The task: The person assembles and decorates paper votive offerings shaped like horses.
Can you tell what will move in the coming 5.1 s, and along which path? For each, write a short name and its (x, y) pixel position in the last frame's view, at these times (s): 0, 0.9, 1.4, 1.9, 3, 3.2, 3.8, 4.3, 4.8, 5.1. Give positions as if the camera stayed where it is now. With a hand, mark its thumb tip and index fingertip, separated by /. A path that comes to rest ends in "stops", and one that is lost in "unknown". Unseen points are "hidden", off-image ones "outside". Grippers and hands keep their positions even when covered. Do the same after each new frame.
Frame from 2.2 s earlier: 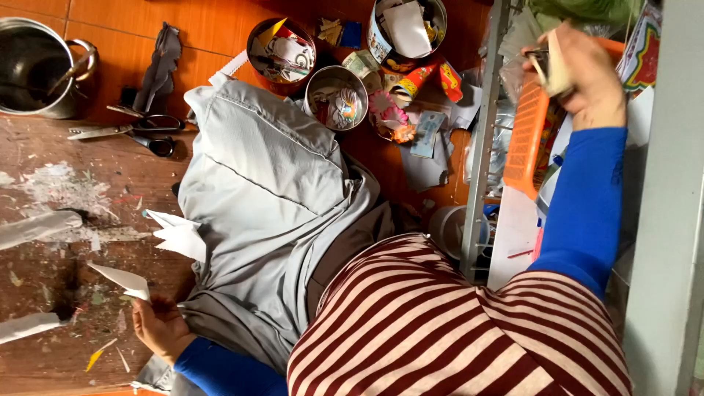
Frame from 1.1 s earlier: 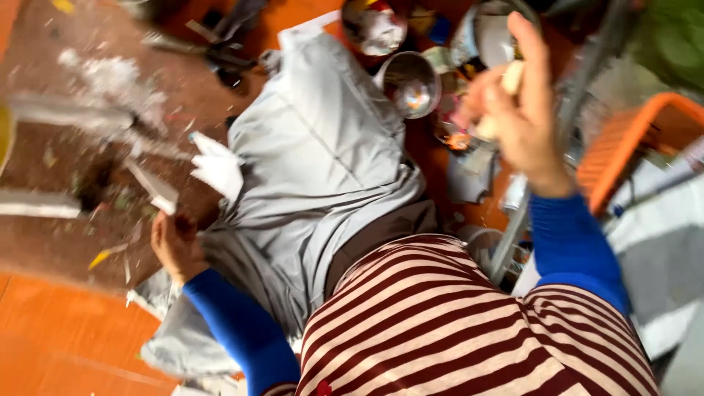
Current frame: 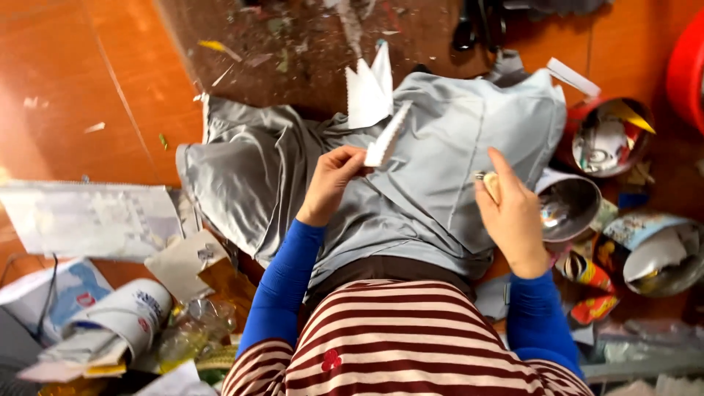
cream stapler: (489, 185) (388, 168) (392, 162) (388, 159) (511, 147) stops
folded white paper ear: (386, 139) (398, 147) (406, 145) (325, 52) stops
folded white paper ear: hidden hidden hidden hidden (388, 151) (381, 154) (385, 152) (385, 153) (381, 151) (351, 133)
white serrated paper triangle: hidden hidden hidden hidden (397, 120) (396, 125) (392, 123) (388, 124) (385, 140) (363, 194)
left hand: (359, 153)/(367, 156) (373, 162)/(371, 154) (379, 171)/(383, 140) (352, 97)/(330, 77) (375, 150)/(380, 144) (366, 144)/(371, 141) (372, 147)/(377, 145) (378, 152)/(377, 151) (370, 148)/(368, 143) (336, 134)/(336, 128)
right hand: (474, 182)/(486, 149) (388, 165)/(387, 166) (394, 162)/(394, 168) (390, 170)/(392, 138) (404, 139)/(408, 144) (399, 142)/(407, 148) (399, 141)/(400, 148) (391, 142)/(397, 125) (386, 161)/(387, 153) (388, 207)/(383, 199)

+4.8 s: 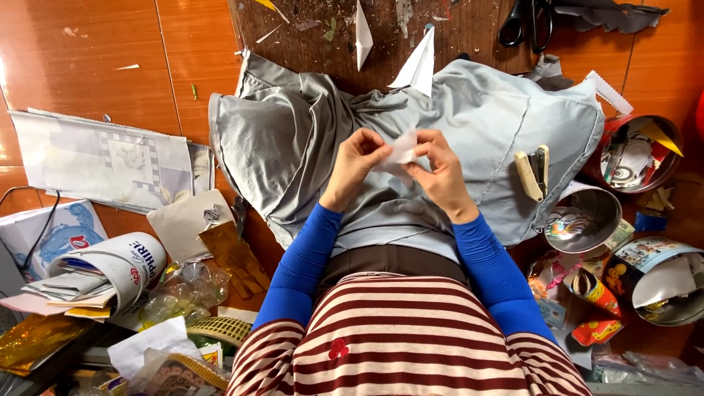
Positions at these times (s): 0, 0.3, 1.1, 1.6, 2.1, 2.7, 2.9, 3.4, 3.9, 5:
folded white paper ear: (398, 154) (369, 130) (389, 175) (386, 180) (383, 180) (377, 140) (376, 143) (379, 172) (387, 168) (392, 142)
white serrated paper triangle: (407, 144) (377, 198) (416, 95) stops
left hand: (387, 149)/(386, 144) (354, 128)/(354, 121) (383, 151)/(389, 138) (390, 155)/(389, 149) (389, 157)/(388, 154) (375, 147)/(381, 142) (373, 151)/(378, 143) (363, 182)/(371, 184) (393, 164)/(397, 175) (390, 149)/(393, 163)
right hand: (403, 166)/(406, 158) (400, 212)/(397, 204) (400, 133)/(398, 134) (399, 136)/(402, 137) (414, 126)/(415, 125) (411, 132)/(413, 131) (412, 133)/(412, 133) (418, 160)/(410, 159) (412, 154)/(397, 146) (402, 130)/(392, 133)

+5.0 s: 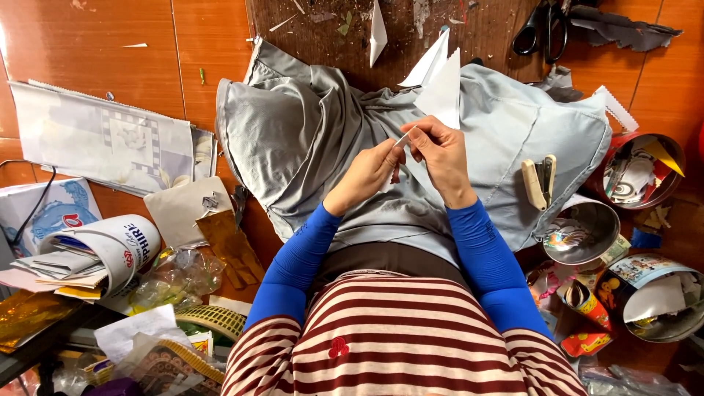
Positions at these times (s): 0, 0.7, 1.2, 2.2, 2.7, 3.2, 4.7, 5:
folded white paper ear: (401, 141) (398, 151) (412, 152) (396, 108) (402, 127) (387, 125) (398, 145) (395, 128)
left hand: (399, 148)/(400, 161) (398, 150)/(402, 167) (403, 155)/(411, 168) (390, 136)/(389, 110) (390, 142)/(389, 123) (380, 138)/(373, 110) (396, 145)/(399, 132) (394, 149)/(396, 124)
right hand: (413, 129)/(403, 131) (430, 114)/(419, 114) (426, 116)/(424, 126) (395, 150)/(398, 150) (400, 148)/(399, 140) (421, 131)/(416, 118) (408, 153)/(407, 147) (396, 161)/(395, 156)

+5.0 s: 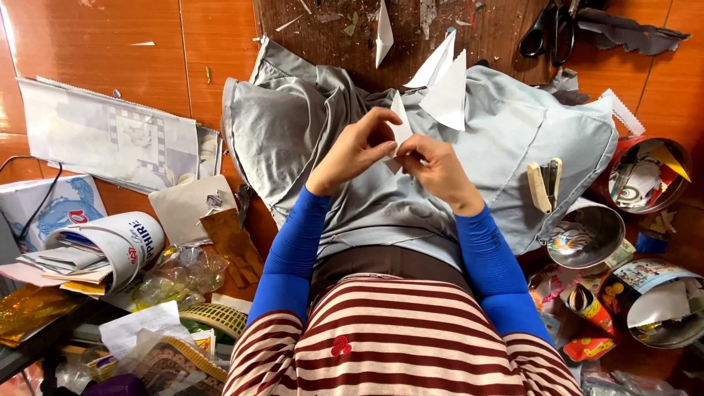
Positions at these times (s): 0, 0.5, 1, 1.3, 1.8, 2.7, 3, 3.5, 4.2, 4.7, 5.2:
cream stapler: (543, 185) (543, 185) (543, 185) (548, 176) (455, 173) (491, 138) (545, 77) (502, 29) (503, 51) stops
folded white paper ear: (398, 126) (419, 110) (416, 102) (430, 103) (463, 149) (393, 14) outside (363, 17) (343, 27) (378, 26) (392, 34)
wooden glue stick: hidden hidden hidden hidden hidden hidden hidden outside outside (519, 81) (422, 81)
left hand: (397, 147)/(399, 123) (400, 142)/(400, 121) (394, 127)/(402, 130) (405, 126)/(413, 129) (423, 155)/(429, 148) (379, 55)/(379, 54) (367, 21)/(360, 22) (355, 40)/(348, 21) (339, 33)/(340, 36) (375, 48)/(376, 22) (388, 64)/(383, 29)
right hand: (398, 160)/(397, 155) (406, 140)/(414, 134) (439, 143)/(452, 122) (527, 181)/(567, 158) (441, 175)/(450, 159) (477, 142)/(495, 126) (530, 88)/(558, 54) (503, 43)/(523, 10) outside (537, 79)/(536, 58) (468, 117)/(454, 100)

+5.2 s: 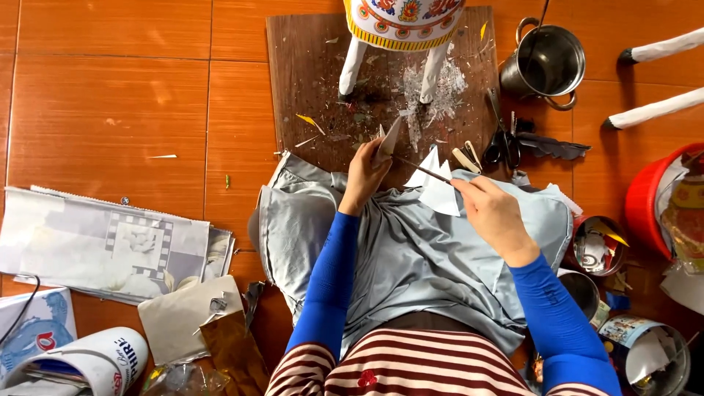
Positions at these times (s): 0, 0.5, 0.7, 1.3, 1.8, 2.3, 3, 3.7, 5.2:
folded white paper ear: (389, 140) (384, 147) (375, 147) (362, 143) (341, 150) (352, 146) (356, 142) stops
wooden glue stick: (424, 171) (541, 77) (557, 65) (552, 75) stops
gold foil sheet with cutouts: hidden hidden hidden hidden (634, 266) (513, 110) (472, 87) (470, 85) (463, 103)
left hand: (389, 160)/(382, 137) (382, 167)/(378, 145) (372, 165)/(368, 148) (369, 161)/(361, 145) (349, 165)/(343, 154) (356, 160)/(349, 146) (359, 155)/(352, 141) (363, 154)/(357, 140) (363, 158)/(357, 144)
right hand: (466, 193)/(454, 181) (556, 115)/(553, 109) (564, 92)/(566, 79) (612, 248)/(618, 244) (622, 275)/(622, 272) (506, 133)/(508, 126) (470, 106)/(471, 102) (465, 93)/(465, 94) (483, 97)/(484, 91)

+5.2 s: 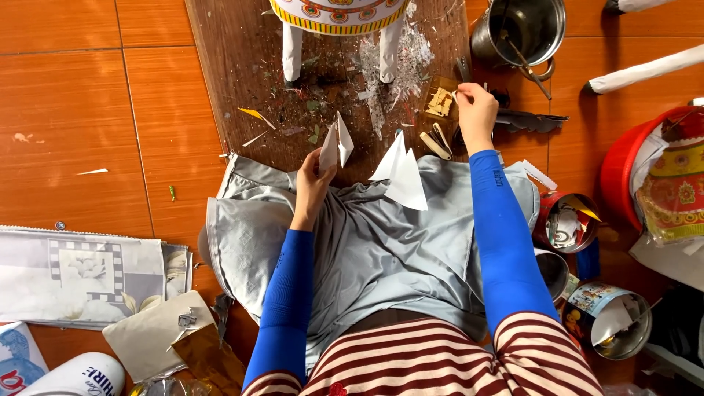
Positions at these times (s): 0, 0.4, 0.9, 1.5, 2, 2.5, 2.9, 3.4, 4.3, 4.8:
folded white paper ear: (329, 148) (336, 145) (346, 158) (350, 159) (354, 159) (356, 159) (358, 156) (347, 150) (374, 168) (372, 173)
small gold foil strip: (454, 95) (408, 141) (367, 184) (369, 187) (372, 191) (374, 191) (374, 178) (371, 180) (368, 183) hidden
left hand: (334, 166)/(326, 149) (351, 172)/(342, 151) (363, 182)/(357, 161) (365, 182)/(360, 161) (368, 183)/(365, 164) (370, 184)/(366, 167) (371, 179)/(367, 160) (364, 174)/(360, 163) (371, 189)/(368, 167) (374, 184)/(373, 175)
right hand: (460, 92)/(462, 85) (413, 141)/(413, 135) (370, 183)/(372, 169) (372, 182)/(371, 177) (371, 180)/(371, 179) (376, 177)/(374, 177) (378, 177)/(379, 173) (377, 183)/(381, 173) (373, 184)/(375, 180) (374, 177)/(380, 177)

